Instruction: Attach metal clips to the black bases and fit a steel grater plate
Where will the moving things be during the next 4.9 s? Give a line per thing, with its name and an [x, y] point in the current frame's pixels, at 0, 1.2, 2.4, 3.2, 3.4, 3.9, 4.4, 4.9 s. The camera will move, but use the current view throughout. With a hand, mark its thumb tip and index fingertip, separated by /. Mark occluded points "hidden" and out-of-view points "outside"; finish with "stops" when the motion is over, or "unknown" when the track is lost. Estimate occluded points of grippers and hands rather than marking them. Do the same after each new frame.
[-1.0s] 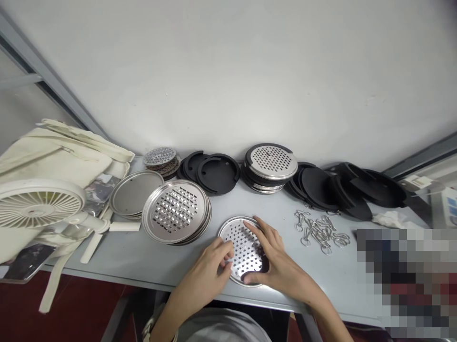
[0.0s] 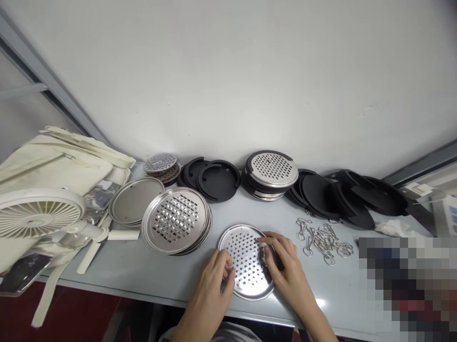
steel grater plate with slotted holes: [175, 219] [175, 219] [250, 241] [243, 246] stops
left hand: [231, 269]/[235, 272] [192, 252]/[196, 244] [227, 252]/[223, 258] [219, 255]/[218, 265] [221, 256]/[218, 264] [220, 255]/[215, 251] [220, 256]/[215, 251] [222, 259]/[215, 253]
right hand: [266, 249]/[259, 242] [253, 218]/[250, 216] [271, 208]/[265, 228] [254, 217]/[256, 216] [254, 218]/[256, 216] [257, 215]/[257, 219] [253, 215]/[257, 223] [255, 212]/[261, 226]

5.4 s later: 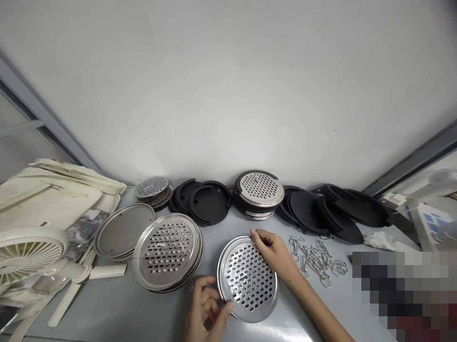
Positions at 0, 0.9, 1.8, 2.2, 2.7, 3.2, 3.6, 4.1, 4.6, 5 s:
steel grater plate with slotted holes: [247, 278] [276, 261] [292, 269] [274, 272] [260, 276] [257, 278] [238, 284] [241, 283] [246, 271] hidden
round black plastic base: [210, 202] [210, 204] [244, 269] [242, 284] [238, 291] [237, 290] [238, 290] [240, 287] [244, 276] [271, 259]
left hand: [230, 296]/[215, 282] [200, 196]/[194, 199] [226, 241]/[219, 238] [220, 272]/[220, 264] [208, 297]/[208, 277] [214, 332]/[205, 271] [217, 317]/[205, 271] [216, 314]/[206, 269] [215, 303]/[195, 263] [212, 302]/[209, 271]
right hand: [252, 231]/[264, 247] [267, 220]/[267, 236] [272, 219]/[271, 231] [265, 227]/[277, 238] [257, 234]/[260, 242] [267, 279]/[268, 244] [251, 288]/[254, 251] [241, 327]/[245, 267] [251, 307]/[243, 272] [289, 263]/[286, 252]

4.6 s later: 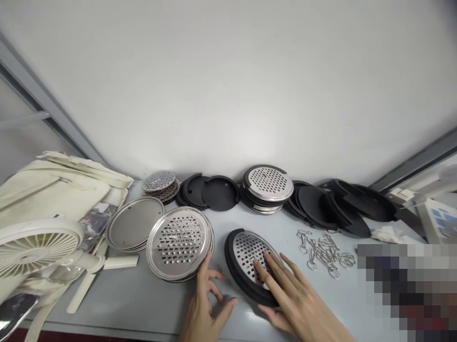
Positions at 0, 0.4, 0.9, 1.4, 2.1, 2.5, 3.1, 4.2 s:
round black plastic base: [255, 267] [282, 251] [251, 279] [247, 283] [247, 283] [247, 283] [247, 283] [246, 261]
small metal clip: hidden hidden hidden hidden [340, 255] [345, 254] [326, 262] [257, 250]
left hand: [227, 293]/[206, 255] [224, 291]/[219, 263] [220, 293]/[218, 265] [221, 295]/[223, 275] [216, 300]/[223, 295] [213, 298]/[220, 296] [214, 295]/[219, 290] [255, 270]/[251, 248]
right hand: [262, 296]/[254, 263] [301, 255]/[296, 245] [275, 260]/[265, 269] [328, 257]/[327, 258] [340, 259]/[338, 253] [347, 259]/[344, 250] [325, 264]/[324, 255] [257, 238]/[252, 234]

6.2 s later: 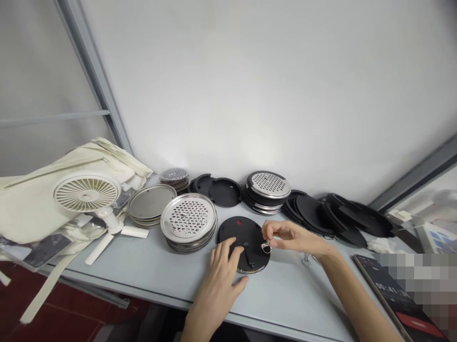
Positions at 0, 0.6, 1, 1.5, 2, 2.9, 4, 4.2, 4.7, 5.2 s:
small metal clip: [266, 246] [272, 243] [268, 229] [267, 230] [257, 222] [263, 220] [260, 234] [264, 239] stops
left hand: [241, 277]/[247, 254] [236, 272]/[239, 245] [273, 301]/[283, 279] [244, 278]/[254, 251] [261, 277]/[275, 280] [257, 274]/[258, 250] [258, 263]/[254, 237] stops
right hand: [270, 244]/[274, 244] [272, 238]/[277, 241] [271, 229]/[272, 231] [270, 230]/[270, 233] [264, 223]/[260, 227] [261, 211]/[263, 217] [259, 231]/[271, 243] [261, 233]/[273, 245] [262, 236]/[273, 244] [264, 235]/[275, 243]

